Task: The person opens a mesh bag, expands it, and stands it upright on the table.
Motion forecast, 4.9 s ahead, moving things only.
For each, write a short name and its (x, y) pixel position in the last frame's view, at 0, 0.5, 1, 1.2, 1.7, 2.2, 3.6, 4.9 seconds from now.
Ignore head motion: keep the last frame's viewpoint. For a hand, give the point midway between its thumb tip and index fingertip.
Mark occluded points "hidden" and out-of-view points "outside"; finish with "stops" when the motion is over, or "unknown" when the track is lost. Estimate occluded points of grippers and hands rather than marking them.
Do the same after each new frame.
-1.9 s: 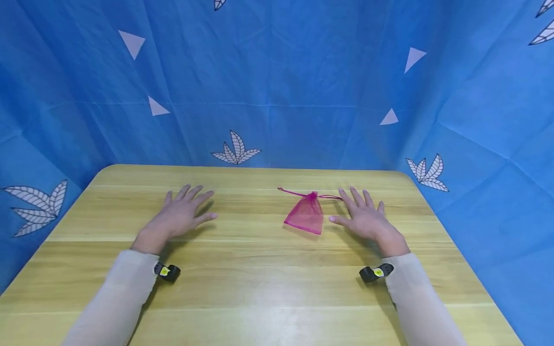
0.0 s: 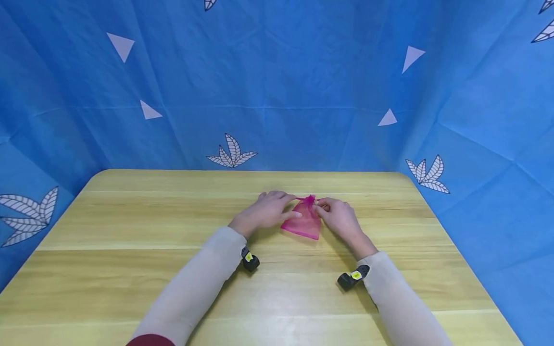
pink mesh drawstring bag: (305, 219) (306, 223) (303, 223) (301, 224) (295, 225) (286, 228) (268, 245) (266, 251)
left hand: (300, 205) (302, 210) (297, 203) (294, 203) (288, 202) (280, 205) (262, 221) (261, 226)
right hand: (316, 205) (314, 208) (312, 205) (310, 205) (304, 206) (294, 209) (275, 220) (272, 226)

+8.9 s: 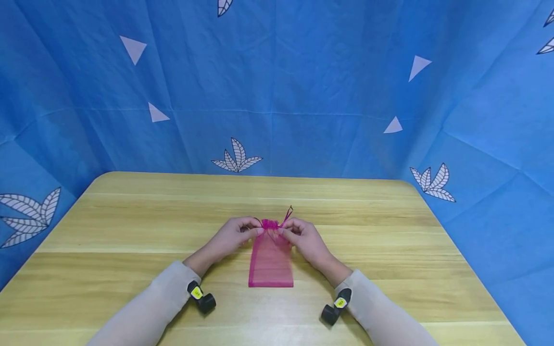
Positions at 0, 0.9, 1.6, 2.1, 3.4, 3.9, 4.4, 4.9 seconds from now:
pink mesh drawstring bag: (271, 257) (273, 252) (271, 243) (264, 245) (269, 242) (268, 247) (266, 251) (260, 253)
left hand: (265, 229) (262, 225) (257, 216) (258, 218) (256, 216) (260, 220) stops
right hand: (281, 230) (285, 225) (292, 218) (288, 221) (291, 220) (298, 212) (283, 224) (281, 231)

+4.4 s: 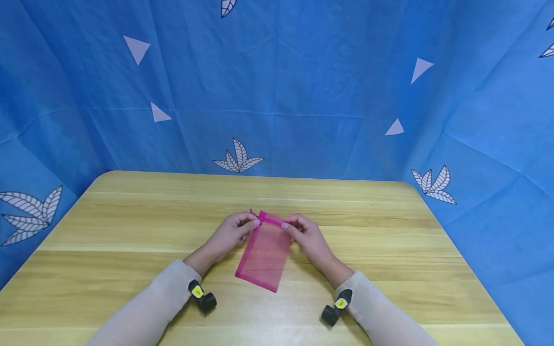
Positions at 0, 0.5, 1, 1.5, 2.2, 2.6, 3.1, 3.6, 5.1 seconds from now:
pink mesh drawstring bag: (267, 252) (261, 253) (263, 259) (267, 268) (278, 276) (273, 277) (273, 274) (277, 268) (274, 251)
left hand: (262, 222) (261, 220) (260, 214) (269, 228) (267, 246) (263, 246) (261, 244) (261, 239) (260, 223)
right hand: (284, 224) (282, 232) (283, 235) (282, 239) (283, 242) (284, 244) (287, 243) (288, 237) (293, 222)

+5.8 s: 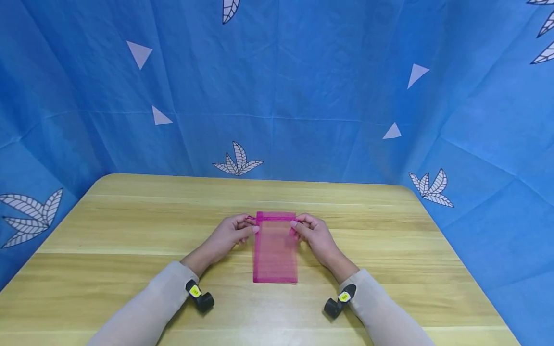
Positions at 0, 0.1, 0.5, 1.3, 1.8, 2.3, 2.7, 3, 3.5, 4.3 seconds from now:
pink mesh drawstring bag: (276, 248) (276, 248) (277, 245) (273, 229) (278, 235) (282, 233) (276, 230) (276, 228) stops
right hand: (293, 223) (293, 223) (294, 221) (291, 225) (293, 225) (296, 222) (295, 236) (297, 238) (299, 234) (305, 222)

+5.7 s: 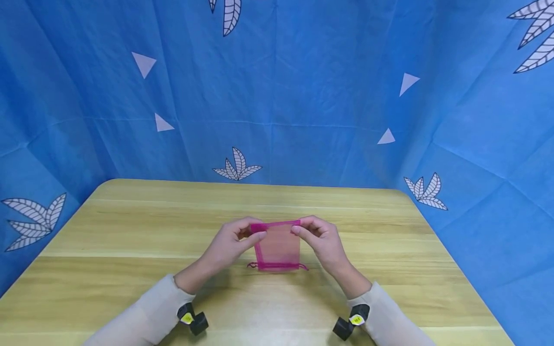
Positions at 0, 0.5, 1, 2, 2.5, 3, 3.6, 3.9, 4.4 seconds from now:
pink mesh drawstring bag: (278, 246) (273, 248) (271, 253) (267, 252) (267, 253) (272, 250) stops
right hand: (295, 228) (286, 234) (281, 236) stops

